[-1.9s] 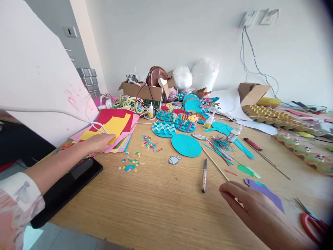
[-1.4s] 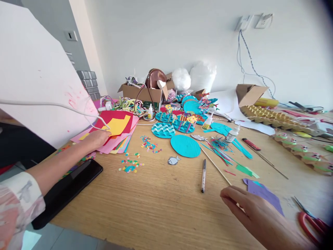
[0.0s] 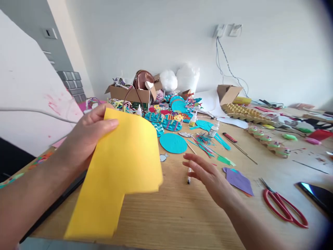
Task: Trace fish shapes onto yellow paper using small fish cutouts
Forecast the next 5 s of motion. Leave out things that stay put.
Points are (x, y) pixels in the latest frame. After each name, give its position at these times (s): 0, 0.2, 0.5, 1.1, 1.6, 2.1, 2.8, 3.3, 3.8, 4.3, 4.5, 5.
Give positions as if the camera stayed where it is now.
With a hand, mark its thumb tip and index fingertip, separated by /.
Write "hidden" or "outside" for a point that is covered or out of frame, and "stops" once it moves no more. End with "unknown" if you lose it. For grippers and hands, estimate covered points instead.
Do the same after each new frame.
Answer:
yellow paper sheet: (122, 163) (150, 188) (154, 196) (153, 202) (150, 200) (155, 202) (158, 202) (158, 202) (158, 202) (158, 202) (158, 202) (153, 200)
pen: (189, 174) (189, 174) (189, 174) (189, 174) (188, 157) (178, 154) (164, 150) (189, 159) (188, 168) (192, 171) stops
small gray fish cutout with dark outline: (163, 158) (163, 158) (163, 158) (163, 158) (163, 158) (163, 158) (162, 155) (184, 173) (185, 181) stops
left hand: (113, 123)/(121, 117) (129, 141)/(138, 138) (138, 161)/(137, 162) (136, 176)/(138, 167) (131, 176)/(135, 173) (145, 184)/(154, 183) (155, 188)/(162, 188) (155, 187)/(162, 187) (156, 184)/(173, 183) (161, 181)/(173, 181) (158, 188)/(170, 183) (145, 202)/(159, 187)

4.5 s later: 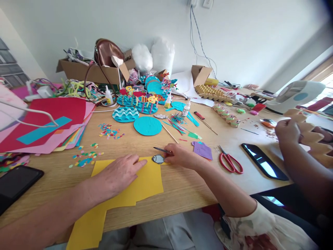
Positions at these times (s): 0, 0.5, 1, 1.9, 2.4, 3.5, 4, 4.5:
yellow paper sheet: (134, 184) (128, 184) (126, 182) (132, 184) (139, 181) (143, 188) (150, 168) (152, 165)
pen: (163, 150) (164, 151) (166, 152) (176, 150) (180, 155) (158, 170) (157, 144) (159, 140)
small gray fish cutout with dark outline: (158, 159) (158, 158) (163, 155) (167, 153) (170, 152) (147, 168) (151, 145) (153, 142)
left hand: (132, 171)/(145, 164) (118, 188)/(132, 170) (66, 246)/(103, 207) (112, 227)/(126, 222) (145, 225)/(162, 211) (175, 232)/(190, 210) (159, 205)/(170, 193) (119, 150)/(123, 140)
right hand: (167, 160)/(167, 159) (167, 160)/(167, 159) (169, 160)/(168, 159) (176, 153)/(177, 156) (175, 159)/(180, 165) (156, 173)/(156, 178) (157, 149)/(160, 152) (159, 146)/(161, 149)

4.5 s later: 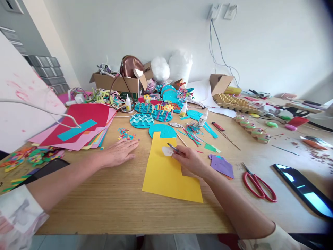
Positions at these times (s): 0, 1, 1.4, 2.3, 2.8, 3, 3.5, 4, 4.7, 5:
yellow paper sheet: (165, 174) (162, 169) (161, 165) (161, 163) (160, 165) stops
pen: (175, 149) (178, 147) (192, 196) (194, 185) (196, 167) (184, 136) (175, 125) (176, 120) hidden hidden
small gray fish cutout with dark outline: (168, 151) (170, 149) (181, 181) (183, 186) (184, 171) (174, 142) (163, 136) stops
left hand: (134, 154)/(138, 145) (150, 191)/(158, 189) (159, 194)/(171, 194) (168, 194)/(179, 189) (159, 191)/(171, 188) (153, 182)/(162, 185) (141, 180)/(148, 185) (162, 190)/(169, 193) (156, 183)/(165, 190) (155, 184)/(165, 191)
right hand: (174, 155)/(176, 159) (176, 153)/(174, 154) (201, 189)/(186, 186) (193, 187)/(188, 185) (191, 173)/(194, 176) (182, 146)/(181, 145) (176, 132)/(173, 132) (177, 126)/(179, 126) unknown

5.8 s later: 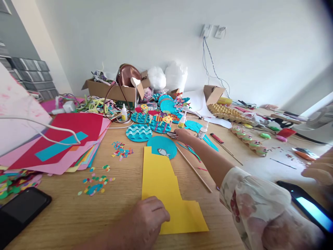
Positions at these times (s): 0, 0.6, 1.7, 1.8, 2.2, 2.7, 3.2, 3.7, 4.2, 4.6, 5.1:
pen: hidden (174, 135) (174, 137) (177, 135) (190, 163) (194, 194) (205, 196) (206, 207) (203, 207) (203, 205) (206, 201)
white fish cutout with fins: hidden (171, 137) (172, 142) (174, 141) (177, 178) (188, 218) (189, 217) stops
left hand: (156, 218)/(169, 227) (155, 211)/(168, 217) (156, 195)/(168, 196) (156, 196)/(168, 198) (160, 194)/(166, 175) (172, 227)/(187, 227) (175, 228)/(182, 225) (176, 229)/(184, 225) (177, 229)/(186, 223) stops

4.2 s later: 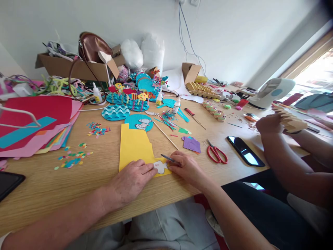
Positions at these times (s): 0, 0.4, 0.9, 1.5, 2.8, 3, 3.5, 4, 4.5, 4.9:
pen: (170, 160) (170, 159) (172, 155) (162, 157) (159, 156) (161, 153) (173, 148) (159, 153) stops
white fish cutout with fins: (160, 167) (160, 166) (160, 167) (158, 167) (158, 167) (159, 167) (166, 160) (159, 166) stops
right hand: (171, 167)/(169, 169) (171, 166)/(167, 167) (170, 164)/(167, 163) (165, 167)/(161, 164) (164, 168)/(161, 162) (164, 165)/(164, 162) (167, 160)/(168, 161) (160, 162)/(158, 164) (162, 163)/(158, 164) (164, 162)/(162, 162)

